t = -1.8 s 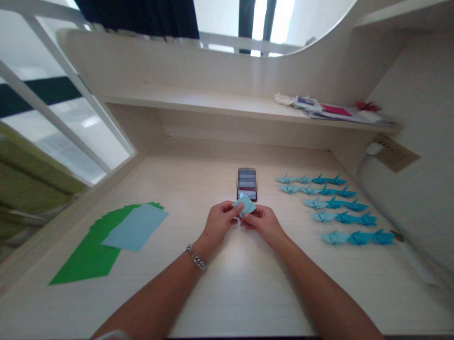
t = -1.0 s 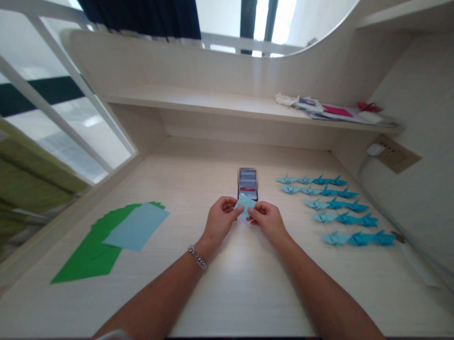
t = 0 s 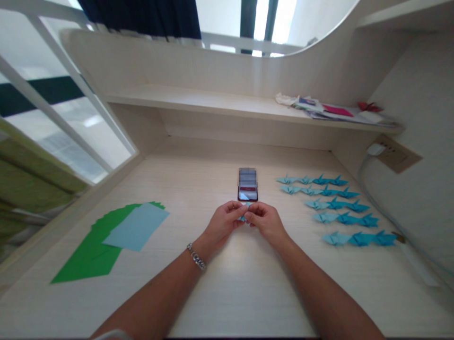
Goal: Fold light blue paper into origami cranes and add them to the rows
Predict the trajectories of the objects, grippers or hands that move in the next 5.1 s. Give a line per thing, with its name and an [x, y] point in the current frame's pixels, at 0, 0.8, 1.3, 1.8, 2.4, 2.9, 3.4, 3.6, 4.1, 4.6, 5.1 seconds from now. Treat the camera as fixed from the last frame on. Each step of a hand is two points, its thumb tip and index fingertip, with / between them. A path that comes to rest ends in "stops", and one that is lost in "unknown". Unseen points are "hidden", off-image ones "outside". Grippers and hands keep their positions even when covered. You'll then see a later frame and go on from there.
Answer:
partly folded light blue origami paper: [244, 210] [242, 210] [241, 208] [241, 209] [240, 208] [240, 210] [241, 211] [243, 215] [241, 214] [241, 214] [246, 219]
left hand: [247, 208]/[246, 211] [243, 204]/[244, 208] [242, 204]/[243, 208] [242, 204]/[240, 207] [241, 203]/[239, 206] [241, 202]/[237, 204] [243, 203]/[241, 198] [246, 206]/[248, 201] [249, 216]/[246, 207] stops
right hand: [244, 216]/[246, 213] [240, 220]/[243, 210] [242, 219]/[242, 212] [241, 221]/[242, 215] [242, 218]/[240, 215] [245, 218]/[240, 214] [247, 218]/[244, 218] [248, 217]/[245, 219] [250, 218]/[248, 219] [248, 210]/[244, 205] [252, 210]/[250, 211]

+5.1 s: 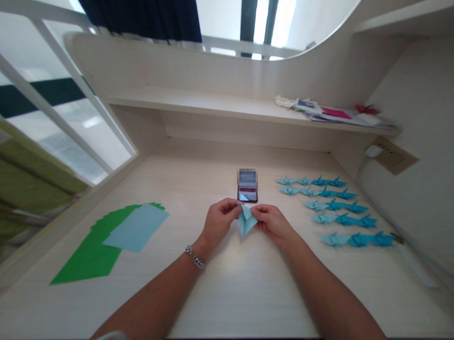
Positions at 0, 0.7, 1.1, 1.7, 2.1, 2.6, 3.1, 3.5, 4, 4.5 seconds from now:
partly folded light blue origami paper: [246, 220] [244, 216] [243, 214] [244, 215] [243, 212] stops
left hand: [243, 209]/[243, 206] [248, 211]/[250, 207] [246, 211]/[246, 207] [248, 212]/[249, 207] [249, 213]/[251, 207] [247, 213]/[247, 199] [251, 222]/[250, 202] [251, 218]/[251, 205] [249, 214]/[251, 206] [251, 214]/[252, 205]

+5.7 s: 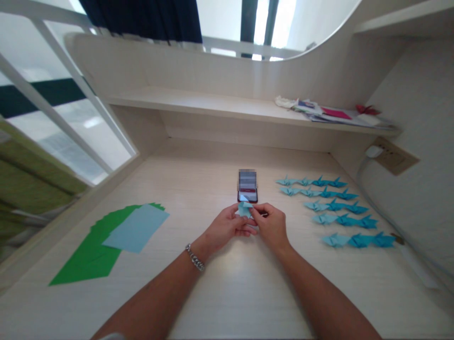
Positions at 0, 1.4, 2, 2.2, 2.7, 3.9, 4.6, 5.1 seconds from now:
left hand: [251, 219]/[254, 209] [249, 212]/[250, 212] [251, 220]/[251, 220] [251, 221]/[251, 221] [246, 214]/[248, 205] [248, 214]/[251, 208] [248, 213]/[250, 210] [247, 210]/[249, 212]
right hand: [253, 209]/[250, 207] [249, 214]/[246, 211] stops

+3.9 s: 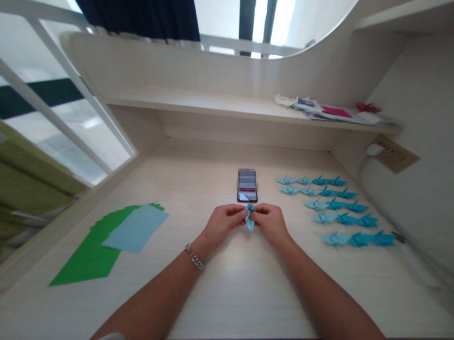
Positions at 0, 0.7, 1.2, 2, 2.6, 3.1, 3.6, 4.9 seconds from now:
left hand: [248, 213]/[250, 208] [247, 212]/[249, 210] [247, 210]/[248, 212] [251, 216]/[249, 223] [253, 219]/[250, 225] [247, 211]/[248, 207] [249, 213]/[247, 206] [252, 221]/[251, 211]

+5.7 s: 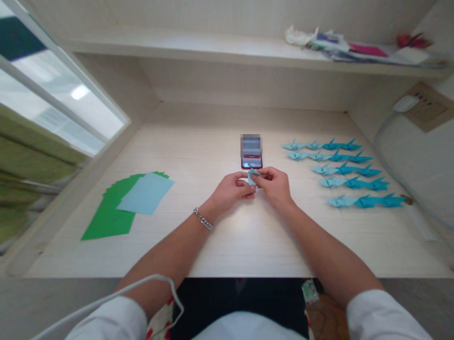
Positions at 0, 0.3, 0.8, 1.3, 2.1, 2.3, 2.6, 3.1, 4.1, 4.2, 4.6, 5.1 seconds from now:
left hand: [258, 188]/[257, 179] [255, 192]/[255, 177] [251, 182]/[251, 176] [247, 178]/[247, 176] [256, 187]/[252, 189] [257, 192]/[253, 195] [257, 187]/[253, 195] [255, 185]/[253, 193] [251, 178]/[249, 182] [252, 178]/[249, 183] [248, 174]/[246, 180] [249, 178]/[246, 178]
right hand: [252, 175]/[254, 173] [251, 177]/[253, 174] [252, 179]/[253, 178] [257, 177]/[252, 175] [253, 177]/[258, 171] [250, 180]/[251, 178] [252, 179]/[252, 178] [253, 177]/[253, 180] [250, 180]/[252, 182] [250, 181]/[251, 183] [252, 178]/[250, 180] [249, 182]/[249, 175]

